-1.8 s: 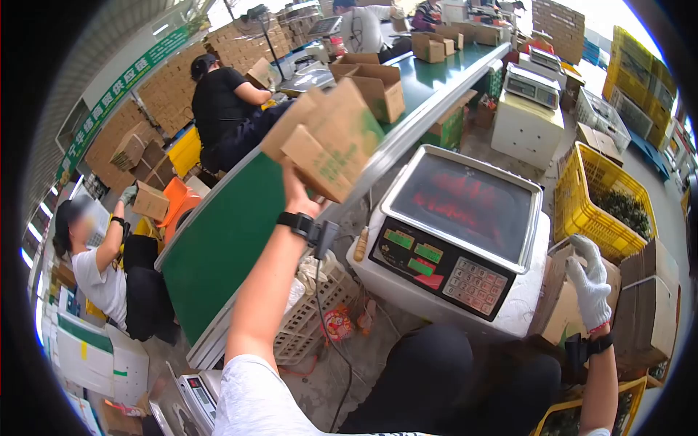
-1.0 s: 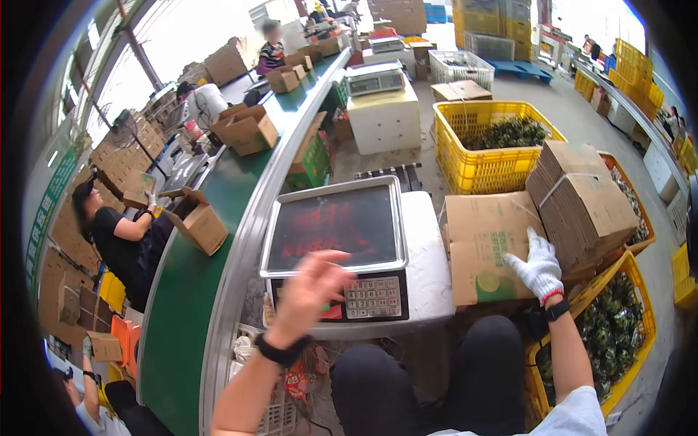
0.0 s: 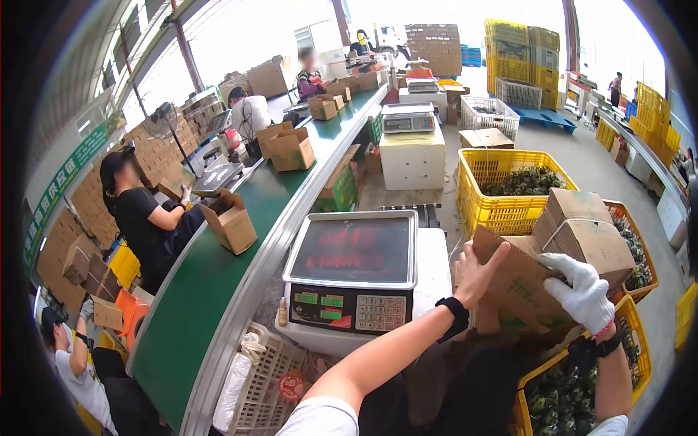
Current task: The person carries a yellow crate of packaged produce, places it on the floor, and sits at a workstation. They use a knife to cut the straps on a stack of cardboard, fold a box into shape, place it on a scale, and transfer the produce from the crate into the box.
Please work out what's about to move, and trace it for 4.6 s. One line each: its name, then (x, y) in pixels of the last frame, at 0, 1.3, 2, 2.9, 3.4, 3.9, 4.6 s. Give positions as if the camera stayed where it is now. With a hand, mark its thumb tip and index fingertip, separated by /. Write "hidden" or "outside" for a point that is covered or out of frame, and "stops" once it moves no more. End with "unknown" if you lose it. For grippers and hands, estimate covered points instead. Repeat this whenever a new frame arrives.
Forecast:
brown cardboard box with green print: (521, 283) (530, 293) (539, 285) (543, 296) (537, 291) (544, 287) (570, 389)
left hand: (505, 247)/(478, 241) (514, 258)/(503, 240) (522, 267)/(515, 246) (527, 324)/(542, 282) (541, 327)/(549, 264) (544, 322)/(557, 263) (583, 389)/(582, 357)
right hand: (554, 281)/(549, 260) (570, 282)/(578, 279) (574, 239)/(581, 243) (562, 268)/(562, 255) (549, 282)/(556, 241) (620, 336)/(628, 320) (602, 409)/(599, 422)

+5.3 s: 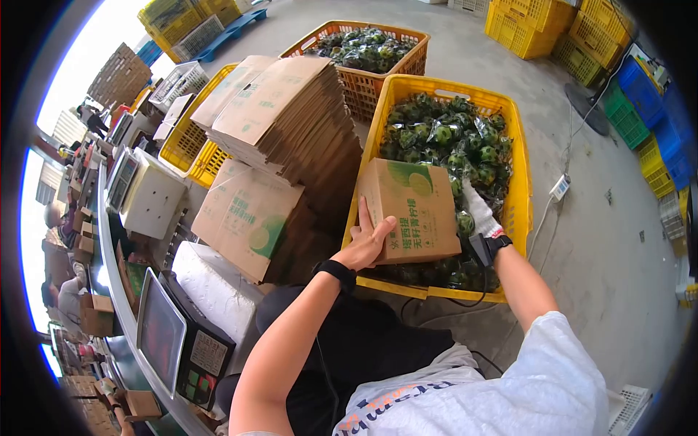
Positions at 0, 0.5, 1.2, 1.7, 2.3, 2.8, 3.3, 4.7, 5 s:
brown cardboard box with green print: (410, 211) (406, 183) (132, 284) (144, 317) (137, 336) stops
handful of plastic-wrapped limes: hidden hidden hidden hidden hidden hidden hidden (120, 307) (104, 352)
left hand: (394, 220)/(362, 201) (343, 205)/(385, 203) (143, 349)/(140, 315) (161, 337)/(163, 323) (152, 326)/(161, 312) (156, 315)/(169, 306) (162, 304)/(178, 292) (173, 309)/(191, 300) (170, 309)/(187, 301)
right hand: (464, 181)/(446, 183) (456, 157)/(429, 158) (100, 359)/(95, 326) (112, 349)/(103, 337) (128, 353)/(107, 346) (345, 197)/(357, 189) (387, 238)/(402, 198) (118, 320)/(104, 283) (105, 358)/(89, 340)

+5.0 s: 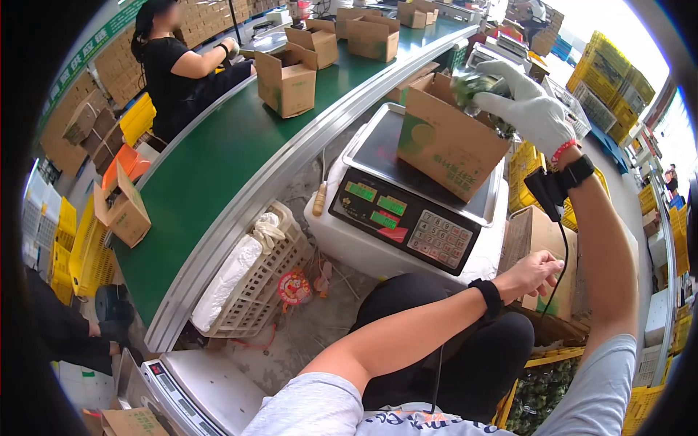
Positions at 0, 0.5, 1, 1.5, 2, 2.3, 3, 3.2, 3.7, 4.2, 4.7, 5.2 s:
plastic-wrapped lime: hidden hidden hidden hidden hidden (478, 113) (512, 84) (515, 84) (526, 101) hidden hidden hidden
right hand: (482, 100)/(490, 71) (515, 82)/(512, 64) (559, 144)/(555, 130) (480, 120)/(469, 95) (484, 126)/(468, 115) (490, 112)/(481, 97) (532, 76)/(523, 61) (536, 76)/(527, 60) (551, 94)/(542, 80) (482, 120)/(485, 116) (460, 119)/(452, 114) (445, 106)/(445, 108)

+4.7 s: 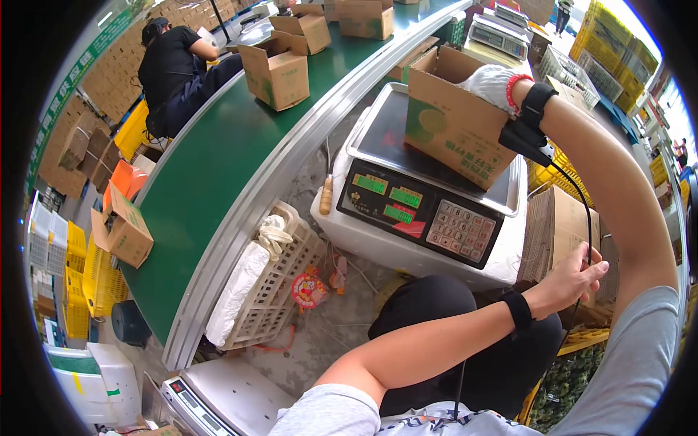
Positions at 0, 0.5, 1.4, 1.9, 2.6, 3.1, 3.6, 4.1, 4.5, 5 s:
plastic-wrapped lime: hidden hidden hidden hidden hidden hidden hidden (588, 384) (612, 145) hidden
left hand: (606, 260)/(599, 263) (607, 261)/(600, 263) (600, 255)/(594, 259) (597, 263)/(590, 268) (583, 258)/(577, 256) (580, 253)/(574, 252) (587, 257)/(580, 255) (593, 258)/(588, 261) (594, 257)/(584, 260) (612, 264)/(604, 267)
right hand: (474, 96)/(464, 91) (457, 83)/(456, 84) (637, 128)/(629, 114) (597, 398)/(599, 392) (549, 399)/(558, 401) (569, 409)/(565, 411) (555, 370)/(554, 379) (604, 378)/(596, 370) (625, 154)/(622, 121) (561, 74)/(546, 69)

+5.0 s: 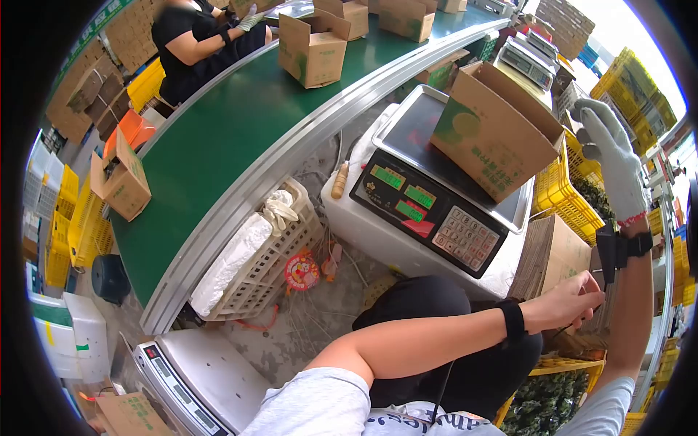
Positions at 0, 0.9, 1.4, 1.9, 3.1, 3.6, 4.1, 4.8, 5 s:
brown cardboard box with green print: (496, 131) (496, 131) (507, 145) (500, 144) (506, 142) (506, 142) (505, 142) (422, 93) (287, 73)
left hand: (604, 291)/(596, 294) (436, 60)/(435, 73) (481, 112)/(473, 85) (481, 101)/(470, 86) (431, 58)/(431, 73) (430, 68)/(432, 84) (476, 113)/(471, 124) (358, 89)/(381, 94) (246, 94)/(252, 105)
right hand: (592, 116)/(579, 108) (556, 169)/(572, 135) (559, 205)/(567, 187) (520, 162)/(508, 155) (609, 175)/(604, 155) (566, 192)/(582, 153) (531, 186)/(534, 158) (566, 210)/(575, 178) (572, 261)/(580, 244)

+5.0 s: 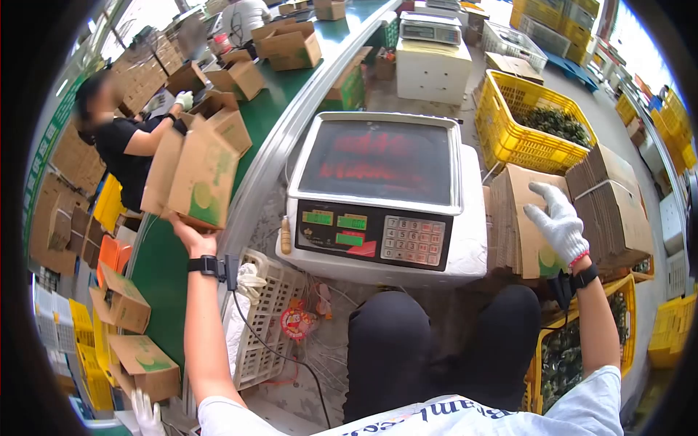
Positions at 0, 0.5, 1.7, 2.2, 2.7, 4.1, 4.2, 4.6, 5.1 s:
brown cardboard box with green print: (194, 174) (186, 179) (320, 24) stops
flattened cardboard box with green print: (537, 221) (537, 221) (537, 221) (555, 225) (575, 211) (544, 225) (543, 226) (542, 223) (560, 210)
left hand: (175, 205)/(188, 206) (176, 178)/(187, 205) (536, 230)/(519, 232) (538, 236)/(521, 228) (586, 230)/(575, 202) (536, 237)/(508, 223) (543, 248)/(522, 241) (536, 244)/(514, 239) (550, 234)/(536, 201)
right hand: (532, 212)/(536, 189) (540, 240)/(562, 215) (556, 270)/(566, 251) (548, 286)/(560, 261) (575, 274)/(589, 255) (565, 213)/(579, 201) (552, 225)/(567, 210) (543, 236)/(559, 214) (567, 208)/(574, 199)

